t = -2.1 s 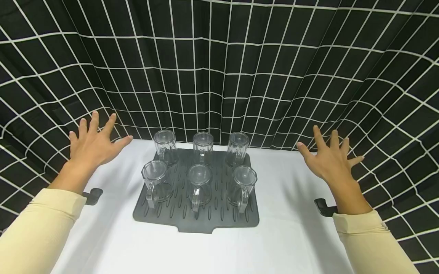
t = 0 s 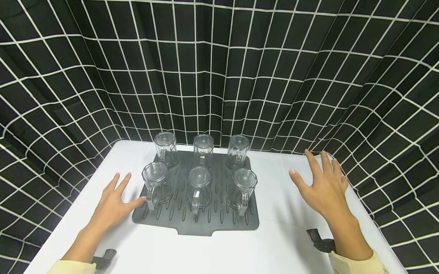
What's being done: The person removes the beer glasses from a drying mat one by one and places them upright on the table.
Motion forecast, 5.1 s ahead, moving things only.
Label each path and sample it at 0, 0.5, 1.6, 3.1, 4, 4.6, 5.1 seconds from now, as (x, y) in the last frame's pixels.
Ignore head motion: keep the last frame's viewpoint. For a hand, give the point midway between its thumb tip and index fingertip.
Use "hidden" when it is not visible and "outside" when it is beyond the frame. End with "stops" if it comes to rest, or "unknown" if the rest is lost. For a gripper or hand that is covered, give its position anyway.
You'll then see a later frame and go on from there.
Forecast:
clear glass beer mug: (242, 190) (242, 190) (242, 190) (242, 190) (243, 189) (245, 189) (253, 190)
left hand: (141, 185) (144, 193) (148, 211) stops
right hand: (305, 161) (301, 166) (288, 182) (253, 200) (247, 206) (251, 208) (254, 213)

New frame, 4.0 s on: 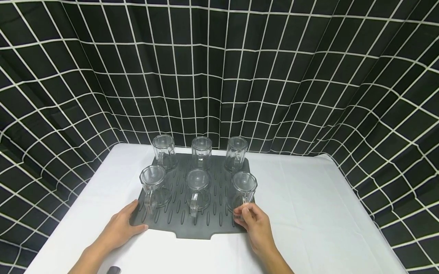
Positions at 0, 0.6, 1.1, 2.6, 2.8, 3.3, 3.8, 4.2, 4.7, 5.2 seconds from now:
clear glass beer mug: (241, 191) (243, 190) (251, 191) (259, 195) (260, 195) (260, 196) (258, 199) (251, 203) (244, 206) (240, 198)
left hand: (147, 213) (146, 214) (146, 214) (124, 204) (121, 197) (153, 184) (202, 188) (217, 196) (224, 203) (220, 199)
right hand: (245, 208) (249, 210) (252, 215) (252, 221) (253, 221) (251, 223) (250, 229) (244, 237) (238, 242) (267, 216)

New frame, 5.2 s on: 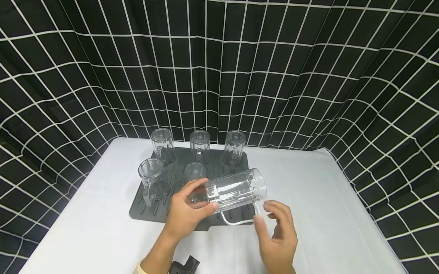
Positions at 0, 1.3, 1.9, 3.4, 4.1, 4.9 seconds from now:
clear glass beer mug: (236, 191) (241, 182) (257, 176) (286, 154) (277, 150) (273, 154)
left hand: (217, 193) (219, 192) (219, 193) (115, 182) (137, 195) (147, 204)
right hand: (263, 208) (266, 203) (266, 208) (288, 172) (282, 165) (278, 164)

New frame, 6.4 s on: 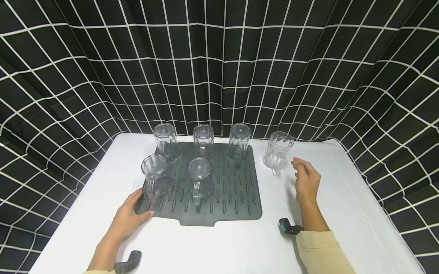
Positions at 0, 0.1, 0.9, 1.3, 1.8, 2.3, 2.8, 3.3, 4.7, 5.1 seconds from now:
clear glass beer mug: (200, 179) (200, 179) (200, 179) (200, 179) (200, 179) (200, 179) (200, 179) (201, 178) (223, 180) (240, 175)
right hand: (301, 161) (303, 161) (280, 176) (259, 180) (231, 183) (211, 188) (201, 190) (195, 192) (223, 200) (237, 196)

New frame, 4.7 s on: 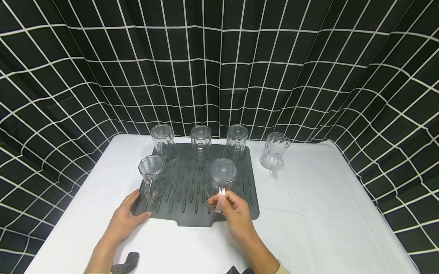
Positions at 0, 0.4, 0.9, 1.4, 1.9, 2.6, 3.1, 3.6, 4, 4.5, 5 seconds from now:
clear glass beer mug: (221, 180) (237, 175) (236, 174) (241, 175) (245, 176) (249, 178) (249, 179) (248, 180) (245, 181) (237, 184) (230, 185)
left hand: (149, 201) (149, 201) (149, 201) (149, 201) (148, 200) (125, 186) (134, 182) (181, 179) (203, 178) (213, 182) (214, 185)
right hand: (220, 200) (234, 196) (238, 196) (243, 196) (237, 201) (239, 203) (238, 204) (237, 205) (234, 206) (228, 211) (223, 215)

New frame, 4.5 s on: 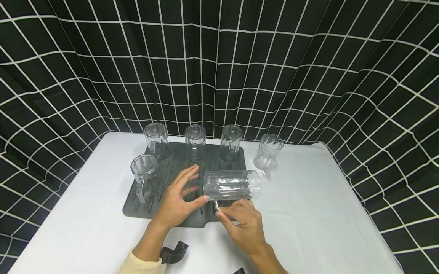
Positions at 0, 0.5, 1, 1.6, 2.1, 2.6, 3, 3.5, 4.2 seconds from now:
clear glass beer mug: (232, 185) (225, 186) (223, 183) (222, 180) (225, 181) (228, 183) (230, 183) (232, 182) (241, 178)
left hand: (207, 182) (208, 185) (206, 185) (206, 184) (211, 190) (213, 192) (214, 192) (209, 189) (182, 183)
right hand: (222, 212) (217, 216) (232, 206) (242, 195) (248, 197) (237, 209) (230, 212) (229, 212) (239, 206)

